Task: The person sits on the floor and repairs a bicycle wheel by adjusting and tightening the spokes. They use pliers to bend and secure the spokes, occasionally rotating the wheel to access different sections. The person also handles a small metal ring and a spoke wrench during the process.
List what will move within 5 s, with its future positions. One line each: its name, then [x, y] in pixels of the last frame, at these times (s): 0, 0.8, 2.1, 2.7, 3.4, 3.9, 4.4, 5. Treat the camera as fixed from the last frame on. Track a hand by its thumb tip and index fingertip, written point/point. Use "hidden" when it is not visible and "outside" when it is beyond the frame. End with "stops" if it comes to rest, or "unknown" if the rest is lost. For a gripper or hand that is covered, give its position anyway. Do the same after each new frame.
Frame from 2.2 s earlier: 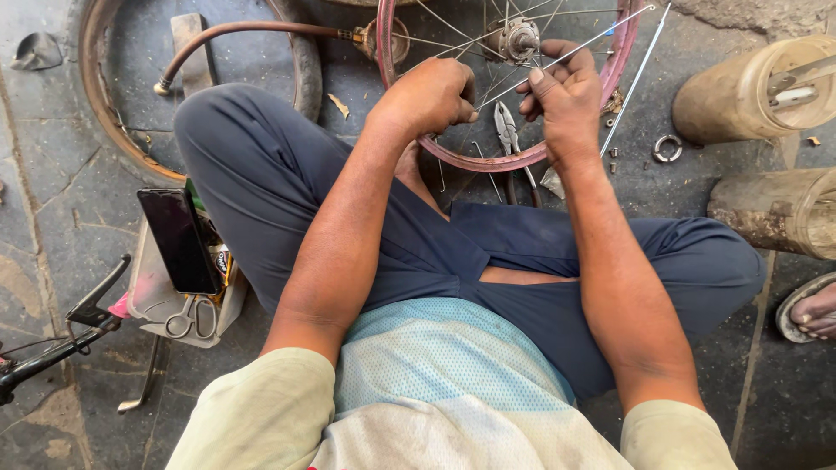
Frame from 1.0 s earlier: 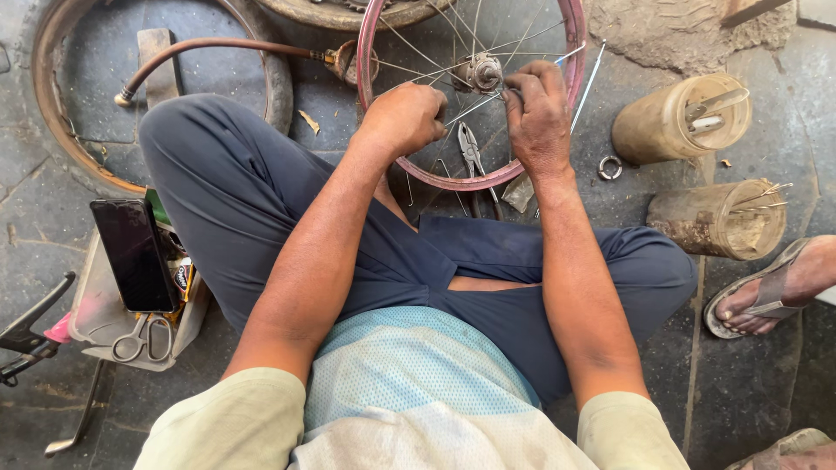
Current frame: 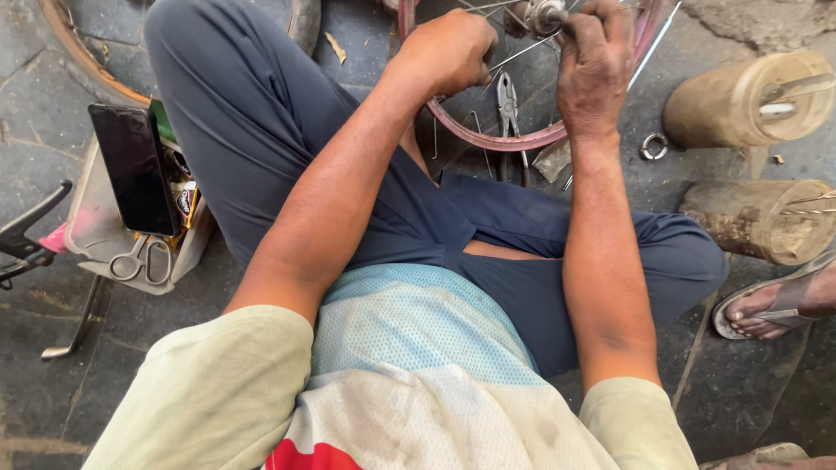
long silver bicycle spoke: [538, 43] [549, 41] [532, 36] outside outside outside [530, 32] [539, 65]
metal pliers with dark handles: [509, 131] [509, 131] [509, 131] [508, 127] [461, 139] [603, 113] [520, 87] [542, 89]
left hand: [483, 79]/[479, 61] [481, 77]/[480, 62] [525, 34]/[508, 41] outside outside outside [529, 35]/[515, 42] [542, 66]/[523, 74]
right hand: [561, 34]/[566, 22] [562, 37]/[569, 26] [542, 168]/[561, 157] [477, 172]/[508, 145] [481, 162]/[492, 138] [558, 160]/[559, 137] [493, 148]/[501, 98] [511, 137]/[540, 87]

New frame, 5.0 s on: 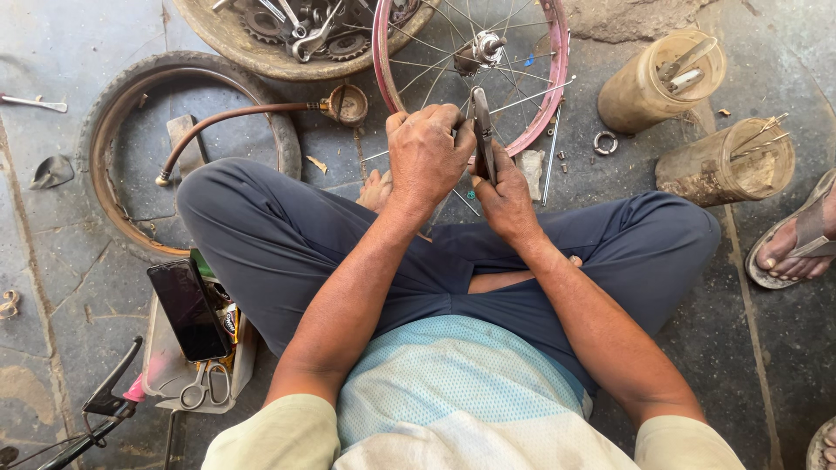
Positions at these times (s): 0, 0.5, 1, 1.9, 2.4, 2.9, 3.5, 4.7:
long silver bicycle spoke: [470, 120] [475, 120] [502, 76] [551, 59] [557, 59] [557, 60] [484, 113] [467, 125]
metal pliers with dark handles: [483, 136] [488, 135] [512, 93] [570, 66] [569, 74] [567, 77] [497, 124] [480, 139]
left hand: [468, 121]/[457, 131] [479, 128]/[461, 131] [527, 75]/[499, 86] unknown
right hand: [476, 180]/[482, 134] [464, 172]/[472, 171] [500, 122]/[512, 123] [541, 101]/[554, 103] [538, 106]/[546, 111] [538, 110]/[546, 112] [485, 160]/[500, 159] [486, 164]/[502, 155]

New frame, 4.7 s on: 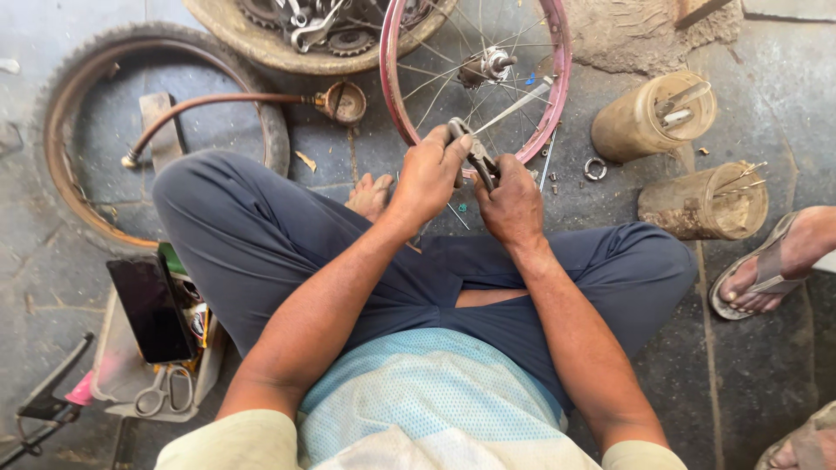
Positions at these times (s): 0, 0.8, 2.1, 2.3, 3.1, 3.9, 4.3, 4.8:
long silver bicycle spoke: [464, 138] [469, 108] [470, 162] [470, 164] [476, 166] [475, 149] [465, 158] [466, 165]
metal pliers with dark handles: [475, 154] [490, 182] [479, 215] [480, 216] [482, 198] [491, 174] [475, 187] [467, 192]
left hand: [467, 138]/[461, 148] [450, 123]/[465, 110] [443, 167]/[479, 156] [439, 170]/[480, 160] [474, 188]/[487, 156] [466, 157]/[474, 136] [458, 162]/[468, 148] [452, 171]/[467, 160]
right hand: [478, 178]/[494, 170] [483, 211]/[469, 178] [476, 248]/[454, 238] [477, 249]/[451, 238] [460, 226]/[462, 232] [472, 193]/[478, 199] [459, 214]/[453, 210] [454, 214]/[443, 199]

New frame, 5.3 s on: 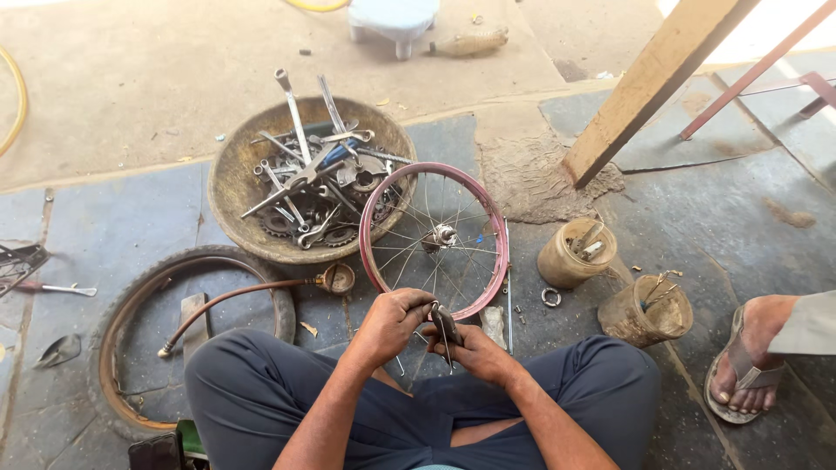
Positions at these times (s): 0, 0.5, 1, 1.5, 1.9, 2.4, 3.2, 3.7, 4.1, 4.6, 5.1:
long silver bicycle spoke: [430, 307] [423, 296] [438, 314] [435, 318] [420, 318] [388, 310] [363, 258] [432, 321] [433, 321] [445, 314] [452, 317]
metal pliers with dark handles: [445, 328] [446, 321] [476, 311] [462, 318] [455, 317] [483, 308] [512, 307] [481, 313] [464, 327] [487, 315] [497, 319]
left hand: [427, 309]/[435, 299] [423, 296]/[427, 289] [428, 314]/[434, 304] [435, 322]/[436, 317] [428, 317]/[428, 316] [401, 292]/[402, 292] [343, 266]/[344, 258] [438, 319]/[444, 310] [437, 320]/[442, 311] [464, 360]/[453, 285] [463, 366]/[448, 312]
right hand: [435, 348]/[424, 333] [438, 341]/[431, 327] [463, 315]/[455, 307] [449, 324]/[445, 321] [445, 326]/[442, 325] [472, 304]/[466, 302] [507, 289]/[500, 299] [466, 314]/[463, 315] [449, 337]/[447, 334] [464, 323]/[462, 323] [473, 328]/[474, 326]

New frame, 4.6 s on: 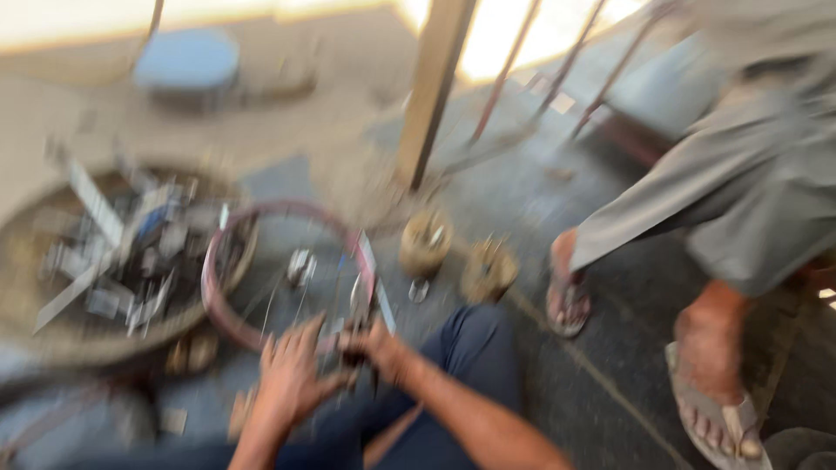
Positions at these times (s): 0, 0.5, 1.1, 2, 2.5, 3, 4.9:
long silver bicycle spoke: [320, 342] [326, 341] [306, 338] [280, 328] [277, 327] [316, 307] [299, 302]
metal pliers with dark handles: [359, 326] [368, 327] [369, 328] [323, 336] [321, 338] [341, 311] [326, 322]
left hand: [352, 378]/[320, 311] [350, 383]/[321, 338] [321, 363]/[306, 339] [281, 348]/[277, 316] [281, 351]/[276, 315] [297, 335]/[285, 323] outside
right hand: [339, 342]/[339, 344] [349, 343]/[350, 341] [355, 337]/[351, 335] [340, 382]/[322, 361] [330, 373]/[322, 356] [336, 353]/[343, 349] [327, 367]/[332, 359]

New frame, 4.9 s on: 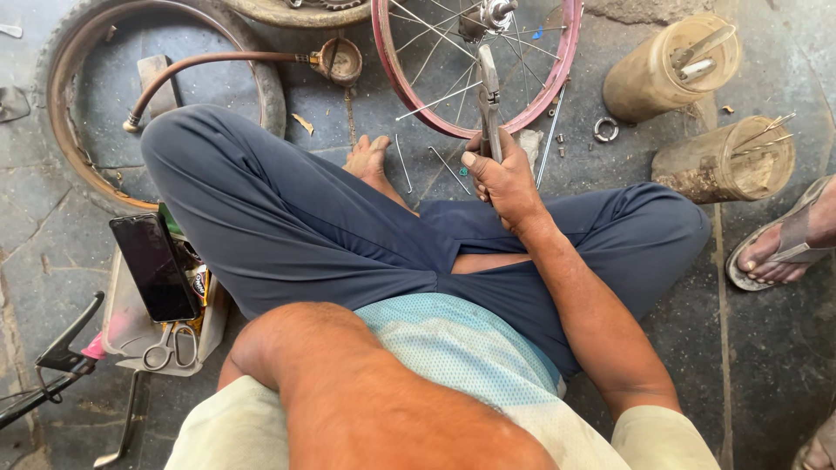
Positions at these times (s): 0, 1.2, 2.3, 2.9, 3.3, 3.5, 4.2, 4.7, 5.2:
long silver bicycle spoke: [473, 60] [448, 68] [413, 59] [431, 49] [415, 58] [420, 55] [412, 62] [431, 80] [448, 57]
metal pliers with dark handles: [490, 104] [474, 118] [450, 113] [455, 102] [447, 140] [451, 114] [444, 109] [446, 160] [483, 101]
left hand: outside [452, 106]/[462, 84] [457, 79]/[435, 96] [467, 67]/[446, 88] [471, 81]/[462, 91] [458, 83]/[448, 98] [453, 73]/[433, 95] [444, 68]/[443, 91] [455, 111]/[453, 88]
right hand: [464, 156]/[472, 151] [457, 177]/[458, 160] [445, 152]/[460, 140] [458, 139]/[473, 124] [443, 186]/[431, 171] [438, 164]/[438, 149] [448, 148]/[462, 130] [440, 186]/[428, 175] [480, 145]/[498, 127]

